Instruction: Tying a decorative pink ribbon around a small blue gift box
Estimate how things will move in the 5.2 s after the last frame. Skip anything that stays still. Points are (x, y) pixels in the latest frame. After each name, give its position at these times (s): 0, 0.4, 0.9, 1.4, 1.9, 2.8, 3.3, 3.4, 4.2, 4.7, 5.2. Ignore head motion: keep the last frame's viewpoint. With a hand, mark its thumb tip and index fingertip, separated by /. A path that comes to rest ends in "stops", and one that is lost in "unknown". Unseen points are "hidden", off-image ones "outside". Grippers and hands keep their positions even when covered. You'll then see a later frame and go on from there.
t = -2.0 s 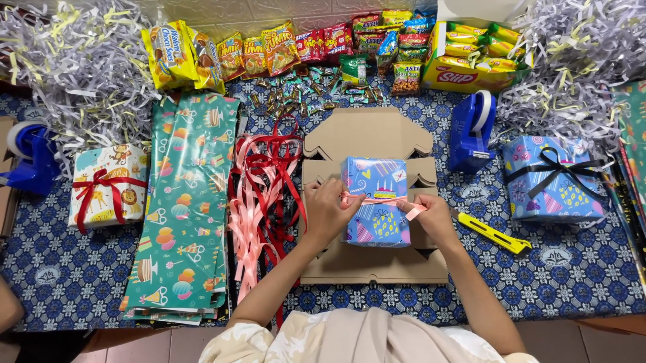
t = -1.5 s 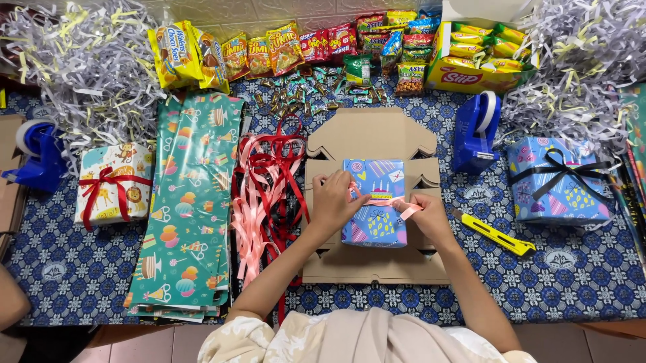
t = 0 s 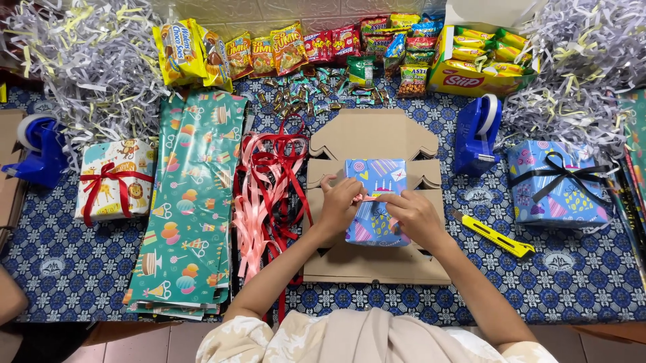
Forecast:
left hand: (363, 193)/(361, 200) (368, 204)/(366, 190) (346, 307)/(373, 298) (360, 213)/(350, 215) (352, 211)/(349, 208) (357, 226)/(350, 224) (377, 233)/(373, 231) (375, 232)/(371, 229) (384, 231)/(377, 229) (381, 205)/(380, 201) (383, 203)/(379, 195)

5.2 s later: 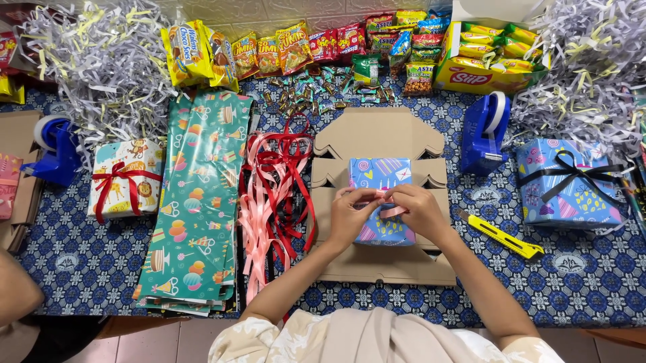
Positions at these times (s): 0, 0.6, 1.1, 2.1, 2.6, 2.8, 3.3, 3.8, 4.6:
left hand: (386, 202)/(382, 194) (383, 202)/(379, 194) (381, 202)/(379, 193) (381, 201)/(378, 192) (380, 203)/(379, 193) (381, 201)/(379, 193) (375, 196)/(383, 191) (369, 182)/(378, 181) (379, 180)/(381, 174)
right hand: (392, 201)/(396, 209) (399, 201)/(409, 206) (429, 229)/(421, 214) (411, 226)/(412, 222) (386, 221)/(388, 220) (391, 207)/(394, 206) (386, 195)/(383, 199) (391, 189)/(388, 190) (394, 180)/(389, 180)

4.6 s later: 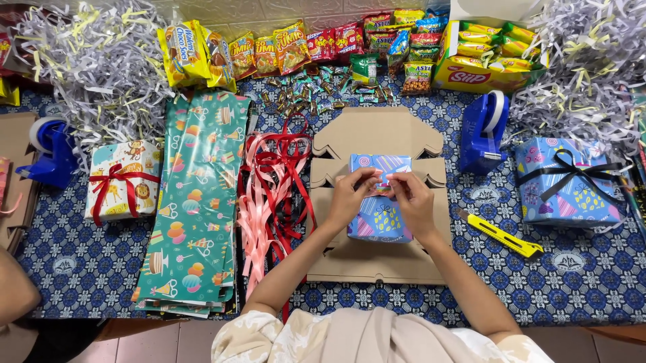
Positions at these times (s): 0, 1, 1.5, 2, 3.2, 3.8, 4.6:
left hand: (378, 179)/(380, 173) (370, 184)/(375, 174) (376, 184)/(374, 171) (378, 182)/(369, 166) (377, 179)/(379, 175) (378, 185)/(383, 180) (377, 181)/(379, 177)
right hand: (393, 179)/(388, 179) (394, 178)/(391, 167) (394, 182)/(390, 168) (391, 180)/(405, 158) (386, 183)/(384, 179) (377, 188)/(378, 176) (381, 186)/(386, 183)

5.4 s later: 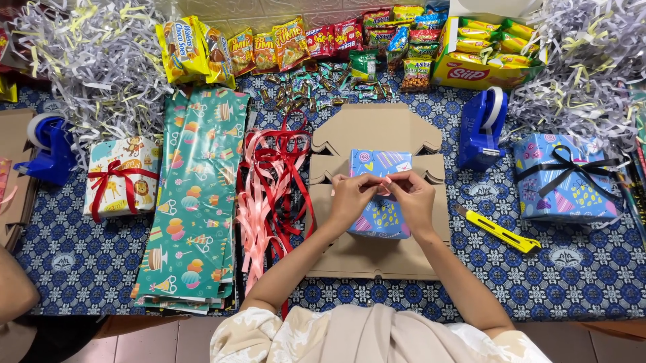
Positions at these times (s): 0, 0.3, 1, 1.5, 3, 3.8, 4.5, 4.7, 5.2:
pink ribbon: (384, 185) (383, 186) (381, 188) (381, 185) (387, 189) (384, 185) (383, 186) (380, 184) (368, 183)
left hand: (382, 188)/(385, 182) (381, 183)/(383, 183) (386, 191)/(376, 191) (380, 180)/(381, 183) (354, 178)/(361, 179) (421, 277)/(434, 245) (419, 289)/(427, 282) (411, 252)/(409, 246) (359, 186)/(360, 174)
right hand: (381, 182)/(385, 178) (382, 180)/(386, 177) (382, 181)/(385, 178) (382, 182)/(386, 182) (405, 192)/(411, 195) (399, 185)/(404, 186) (397, 184)/(402, 177) (387, 180)/(382, 175) (369, 186)/(373, 181)

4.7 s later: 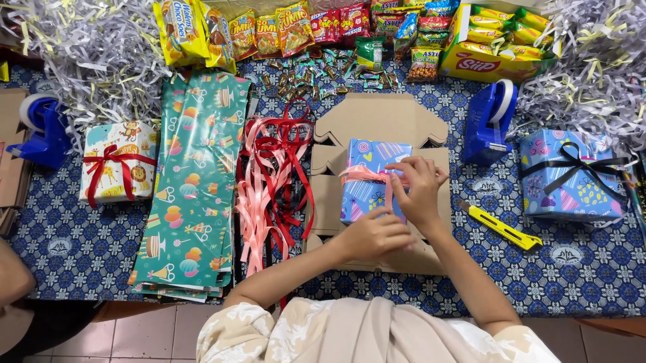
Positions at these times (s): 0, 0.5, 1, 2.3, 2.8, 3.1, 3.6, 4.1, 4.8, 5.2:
left hand: (413, 248)/(411, 241) (362, 179)/(364, 167) (363, 179)/(371, 166) (385, 162)/(403, 150) (375, 162)/(396, 148) (371, 160)/(397, 147) (390, 163)/(408, 158) (389, 160)/(393, 156) (383, 167)/(377, 155) (378, 161)/(380, 151)
right hand: (391, 174)/(387, 169) (373, 179)/(377, 175) (385, 206)/(380, 207) (387, 208)/(379, 208) (387, 197)/(383, 187) (387, 196)/(378, 189) (388, 198)/(377, 195) (402, 187)/(394, 186) (407, 184)/(395, 173) (406, 185)/(399, 168)

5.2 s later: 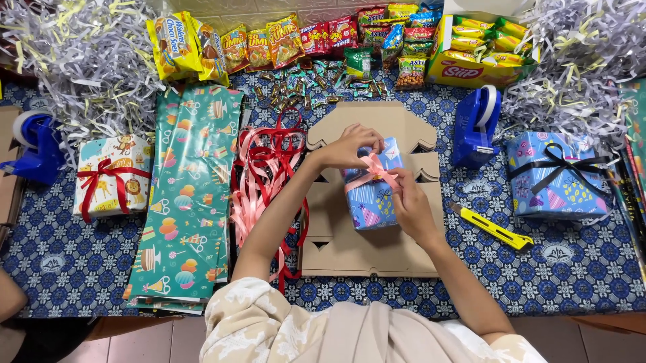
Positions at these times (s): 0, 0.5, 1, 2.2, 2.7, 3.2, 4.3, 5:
left hand: (371, 167)/(373, 157) (374, 153)/(383, 141) (377, 148)/(385, 140) (381, 160)/(386, 147) (373, 170)/(376, 156) (369, 170)/(365, 163) (369, 190)/(366, 186) (364, 183)/(365, 170)
right hand: (399, 189)/(391, 173) (391, 191)/(391, 180) (388, 199)/(390, 196) (379, 198)/(376, 189) (384, 200)/(376, 190) (383, 198)/(375, 187) (388, 191)/(384, 184) (396, 183)/(390, 178)

